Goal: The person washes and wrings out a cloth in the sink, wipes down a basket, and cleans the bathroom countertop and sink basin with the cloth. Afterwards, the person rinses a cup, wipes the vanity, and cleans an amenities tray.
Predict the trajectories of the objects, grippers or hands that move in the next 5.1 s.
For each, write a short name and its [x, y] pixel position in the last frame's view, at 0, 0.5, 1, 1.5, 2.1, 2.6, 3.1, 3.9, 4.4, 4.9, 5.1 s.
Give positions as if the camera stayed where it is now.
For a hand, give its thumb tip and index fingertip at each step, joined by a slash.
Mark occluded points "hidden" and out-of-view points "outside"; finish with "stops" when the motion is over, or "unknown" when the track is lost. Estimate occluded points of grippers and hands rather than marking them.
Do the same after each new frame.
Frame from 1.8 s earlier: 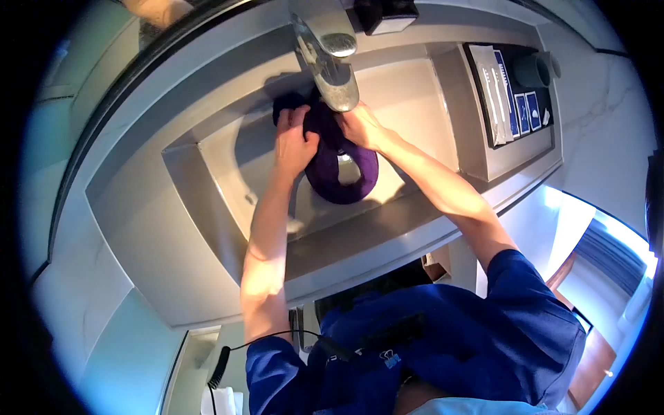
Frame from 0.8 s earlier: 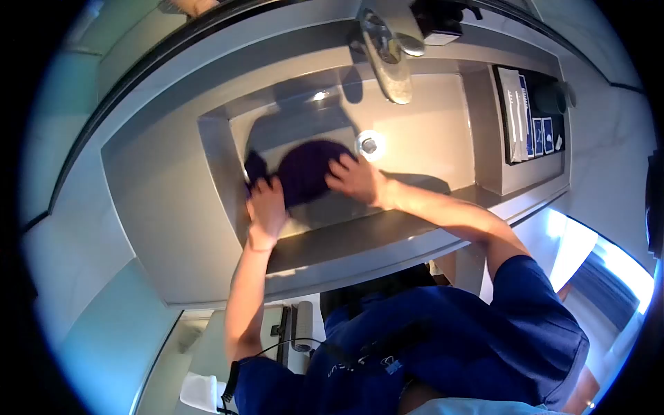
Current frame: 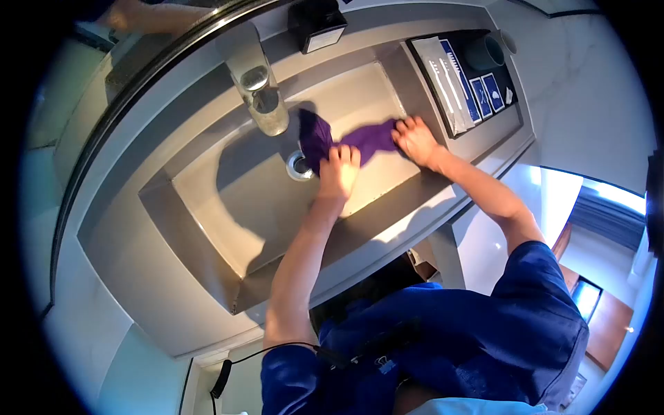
purple cleaning cloth: [348, 140] [325, 244] [301, 370] [278, 413] outside outside outside [153, 397] [153, 406] outside outside
left hand: [350, 167]/[349, 154] [303, 275]/[289, 261] [290, 389]/[273, 373] [302, 372]/[270, 385] outside outside outside [141, 394]/[147, 394] [157, 411]/[153, 401] [164, 414]/[156, 412] outside
right hand: [403, 141]/[401, 137] [367, 248]/[356, 226] [366, 356]/[327, 349] [284, 414]/[270, 410] [225, 397]/[233, 395] outside [157, 405]/[159, 404] [169, 401]/[167, 402] [148, 406]/[145, 403] outside outside/[144, 408]

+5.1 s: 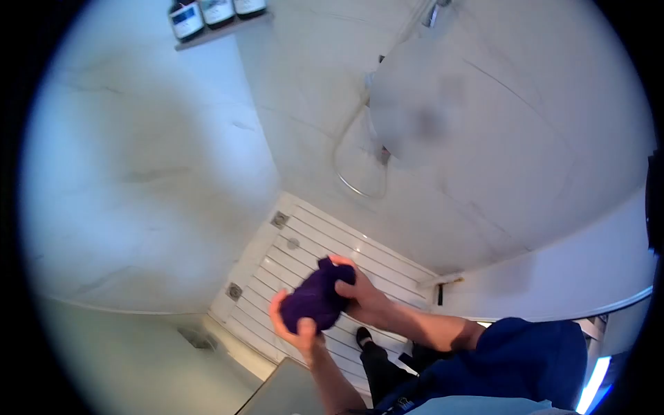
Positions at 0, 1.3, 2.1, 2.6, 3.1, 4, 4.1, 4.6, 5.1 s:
purple cleaning cloth: [316, 297] [295, 222] [446, 334] [557, 379] [582, 336] [576, 329] [575, 336] [585, 375] [595, 352]
left hand: [293, 323]/[287, 299] [293, 218]/[291, 222] [450, 339]/[440, 336] [562, 370]/[562, 365] [549, 360]/[547, 359] [533, 358]/[530, 359] [534, 356]/[532, 356] [530, 357]/[527, 357] [552, 363]/[550, 363]
right hand: [335, 292]/[334, 265] [281, 268]/[275, 265] [414, 363]/[408, 358] [553, 380]/[557, 372] [577, 336]/[586, 333] [576, 335]/[575, 336] [575, 341]/[575, 339] [585, 378]/[588, 376] [598, 349]/[599, 348]

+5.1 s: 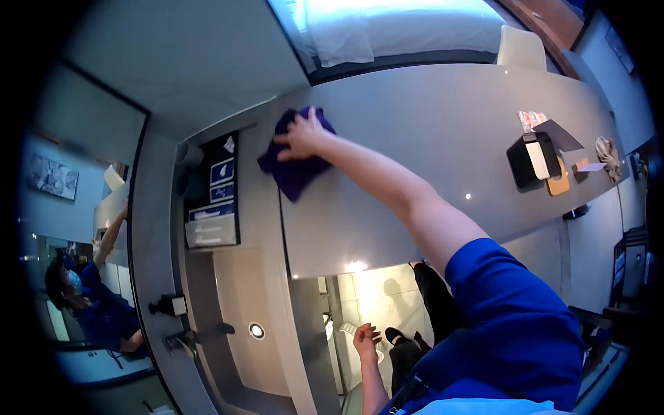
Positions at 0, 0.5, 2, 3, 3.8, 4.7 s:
purple cleaning cloth: [294, 158] [416, 98] [206, 230] [291, 327] outside outside
left hand: [368, 327]/[369, 325] [388, 297]/[390, 295] [338, 332]/[337, 328] [335, 340]/[339, 339] [395, 385]/[395, 382] [330, 355]/[333, 352]
right hand: [282, 160]/[278, 139] [411, 106]/[420, 86] [181, 229]/[174, 220] [289, 338]/[274, 343] outside [184, 203]/[180, 174]

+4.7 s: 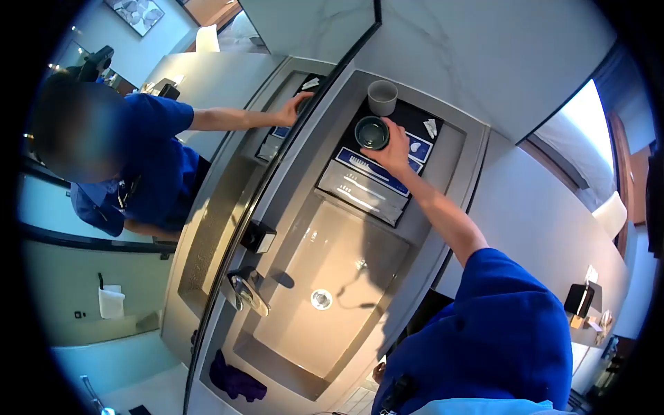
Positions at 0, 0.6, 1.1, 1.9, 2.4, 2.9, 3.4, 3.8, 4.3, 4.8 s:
dark green cup: [371, 134] [325, 266] [290, 299] [293, 301] [293, 298] [313, 368] outside outside outside outside
chrome faucet lever: [238, 289] [238, 289] [236, 290] [240, 290] [240, 282] [241, 305] stops
left hand: [382, 353]/[384, 351] [355, 377]/[363, 383] [230, 308]/[244, 305] [224, 300]/[236, 305] [228, 299]/[238, 305] [252, 338]/[258, 337] outside/[358, 412] outside outside outside
right hand: [365, 150]/[384, 119] [331, 281]/[319, 249] [299, 313]/[280, 285] [300, 315]/[283, 290] [302, 315]/[285, 288] [307, 327]/[289, 303] outside outside outside outside

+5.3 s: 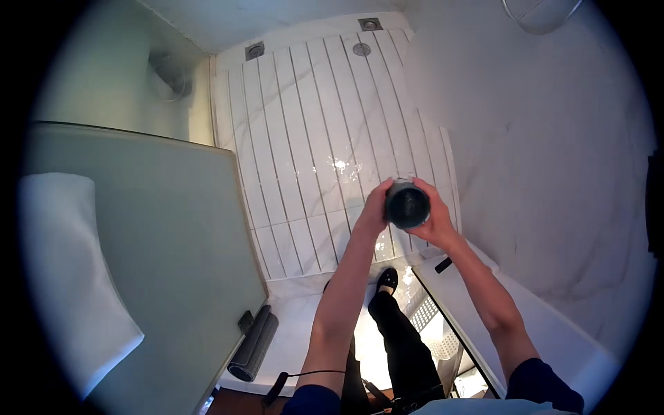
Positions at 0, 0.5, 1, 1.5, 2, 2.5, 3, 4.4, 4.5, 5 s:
purple cleaning cloth: [576, 390] [576, 390] [576, 390] [576, 390] [576, 390] [583, 387] outside outside stops
dark green cup: [407, 205] [418, 160] [446, 153] [393, 403] outside outside stops
left hand: [392, 181]/[404, 181] [386, 158]/[389, 159] [319, 242]/[289, 180] [280, 284]/[258, 238] [314, 408]/[314, 399] outside outside outside stops
right hand: [401, 227]/[417, 181] [426, 160]/[407, 139] [435, 174]/[447, 120] outside/[428, 408] unknown

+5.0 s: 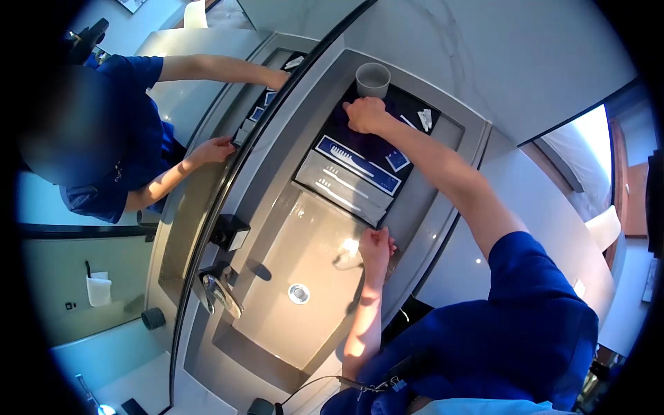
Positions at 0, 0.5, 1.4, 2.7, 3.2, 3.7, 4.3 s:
purple cleaning cloth: [365, 136] [386, 179] [453, 211] [453, 211] [453, 211] [470, 160] [453, 154]
black tray with amenities: [366, 154] [366, 154] [370, 150] [385, 143] [386, 119] stops
left hand: [386, 227]/[385, 236] [383, 225]/[383, 236] [381, 231]/[366, 228] [330, 206]/[314, 193] [314, 149]/[312, 148] [384, 158]/[380, 155] [382, 154]/[387, 151]
right hand: [352, 120]/[350, 107] [380, 170]/[376, 153] [446, 149]/[444, 137] [459, 139]/[462, 141] [449, 149]/[456, 145] [470, 150]/[467, 131] [446, 136]/[441, 121]

